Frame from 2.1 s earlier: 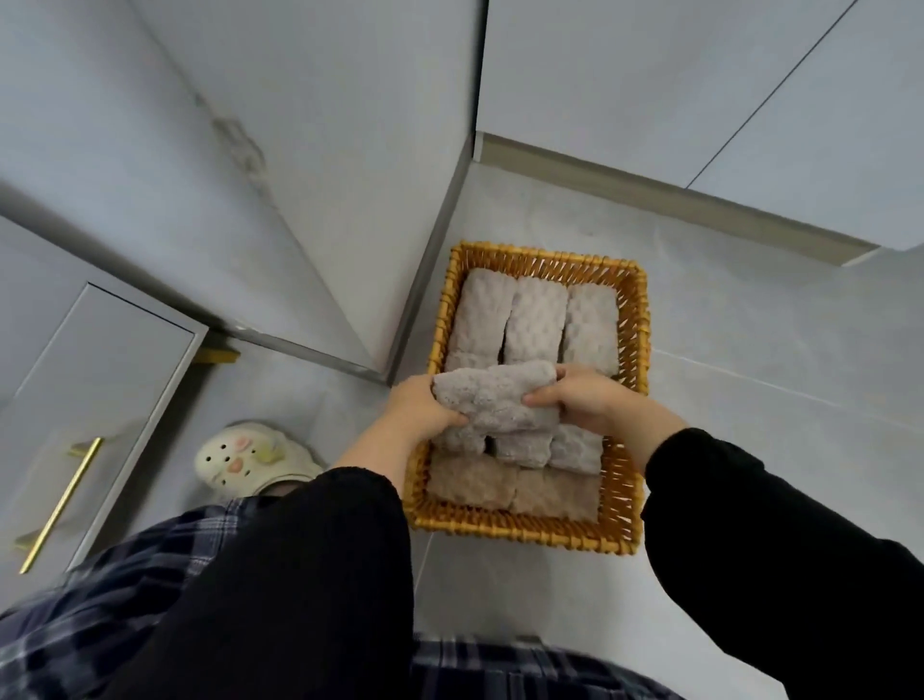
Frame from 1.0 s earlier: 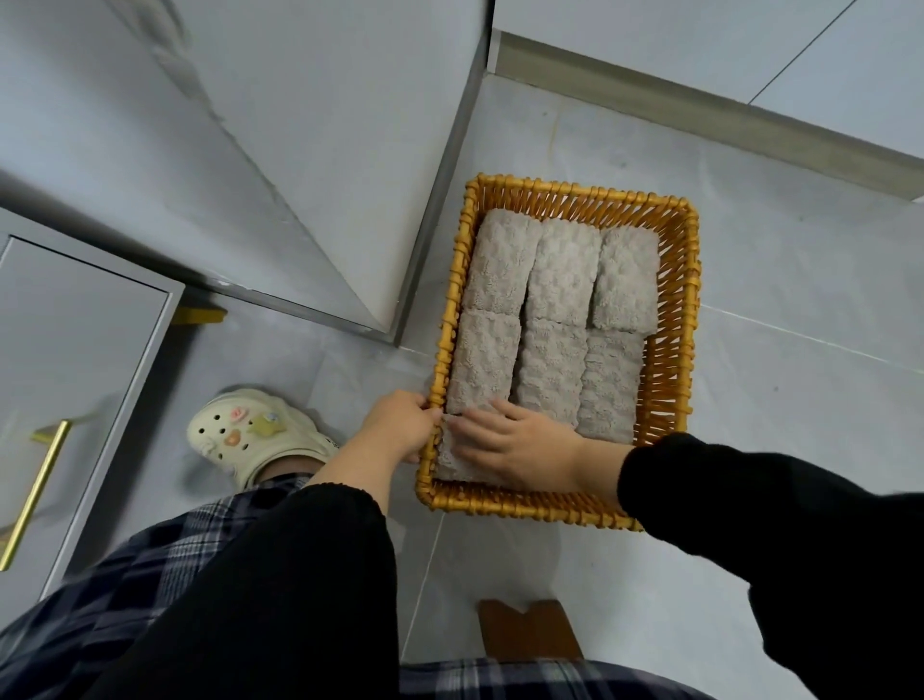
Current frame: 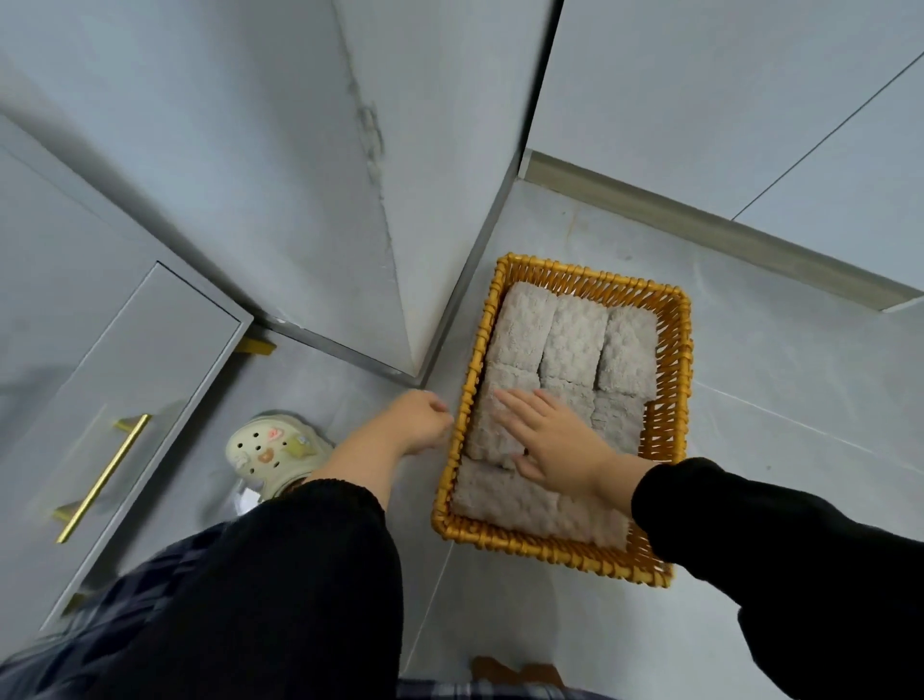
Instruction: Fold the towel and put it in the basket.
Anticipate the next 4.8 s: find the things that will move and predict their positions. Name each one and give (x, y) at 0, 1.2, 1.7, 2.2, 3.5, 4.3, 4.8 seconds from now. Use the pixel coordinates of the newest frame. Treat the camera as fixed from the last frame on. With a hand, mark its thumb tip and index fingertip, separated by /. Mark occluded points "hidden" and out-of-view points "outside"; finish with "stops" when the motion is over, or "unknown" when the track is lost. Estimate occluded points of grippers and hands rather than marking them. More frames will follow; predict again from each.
left hand: (449, 414)/(457, 420) outside outside outside outside unknown
right hand: (511, 454)/(498, 414) outside outside unknown

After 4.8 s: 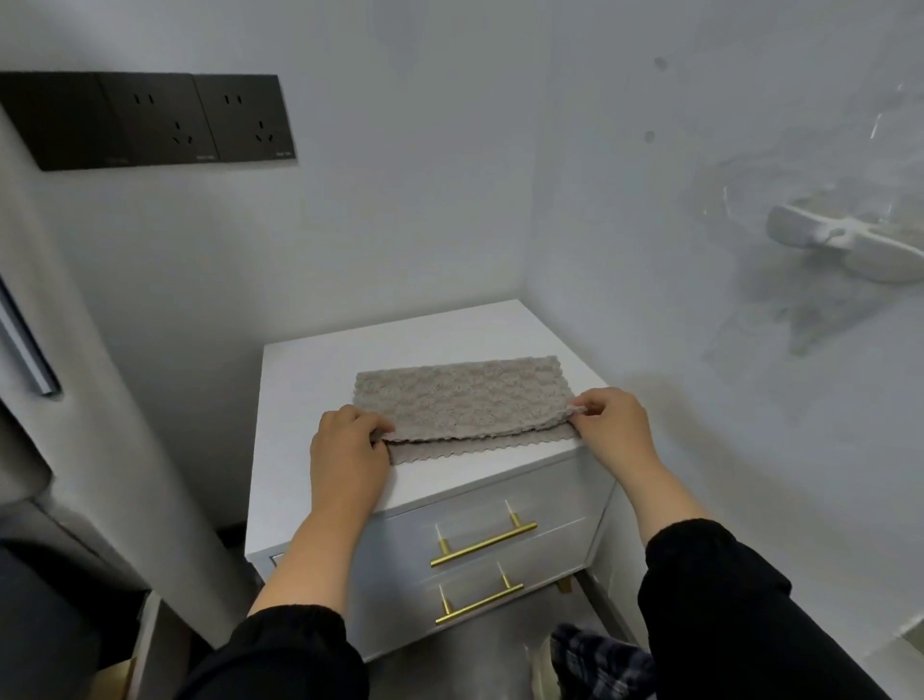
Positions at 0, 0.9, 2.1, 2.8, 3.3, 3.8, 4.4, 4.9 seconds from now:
gray textured towel: (462, 406) (477, 441) (491, 483) (468, 470) (469, 469) (472, 455) (472, 462) (470, 418)
left hand: (368, 442)/(390, 430) (505, 460)/(505, 500) (444, 376)/(429, 408) (406, 391)/(431, 410) (428, 418)/(420, 376) (405, 414)/(426, 403) (431, 443)/(435, 409) (414, 419)/(436, 394)
right hand: (576, 413)/(565, 405) (576, 397)/(579, 390) (534, 388)/(549, 399) (500, 413)/(506, 412) (505, 410)/(497, 382) (528, 398)/(503, 389) (508, 435)/(500, 398) (522, 407)/(500, 387)

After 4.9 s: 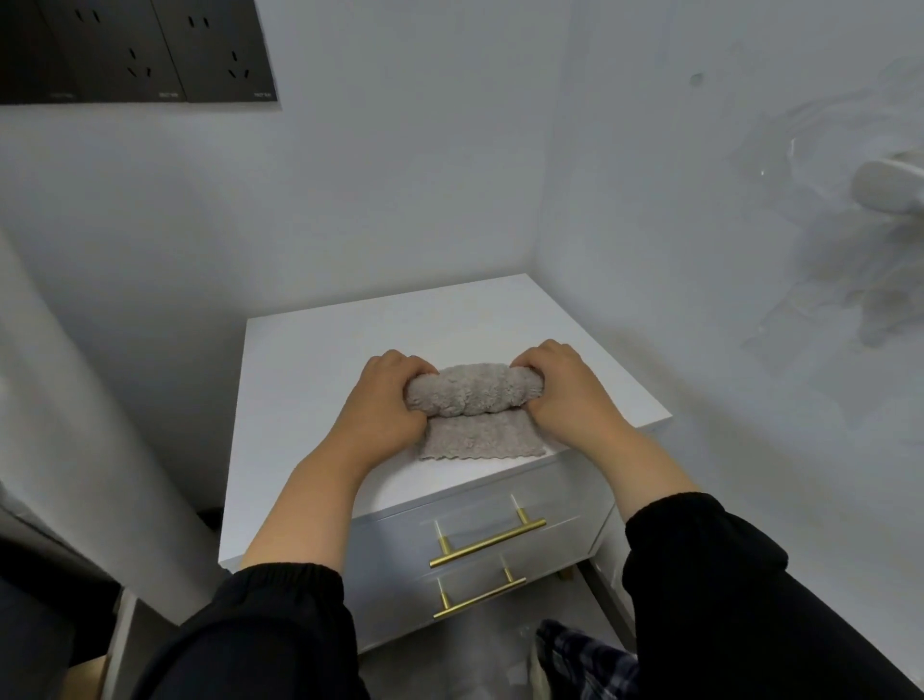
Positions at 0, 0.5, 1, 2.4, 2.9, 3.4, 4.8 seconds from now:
gray textured towel: (476, 407) (486, 426) (490, 422) outside outside outside outside
left hand: (413, 407)/(438, 379) (465, 424)/(447, 404) (472, 427)/(449, 410) outside outside outside outside
right hand: (534, 395)/(510, 372) (517, 424)/(520, 394) (521, 410)/(520, 404) outside outside outside outside

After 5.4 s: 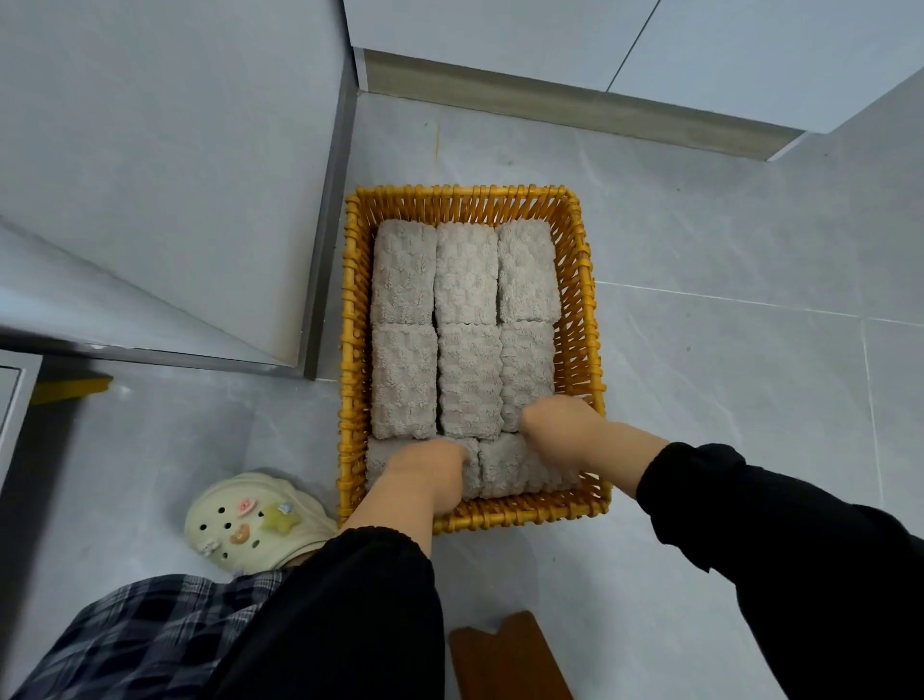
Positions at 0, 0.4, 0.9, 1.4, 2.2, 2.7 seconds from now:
left hand: (443, 474)/(463, 458) (424, 427)/(430, 376) (422, 431)/(429, 387) (420, 433)/(425, 387) (359, 373)/(349, 346) (362, 368)/(349, 334)
right hand: (536, 428)/(535, 431) (520, 376)/(538, 332) (523, 397)/(521, 381) (475, 383)/(488, 332) (421, 424)/(389, 369) (378, 320)/(380, 268)

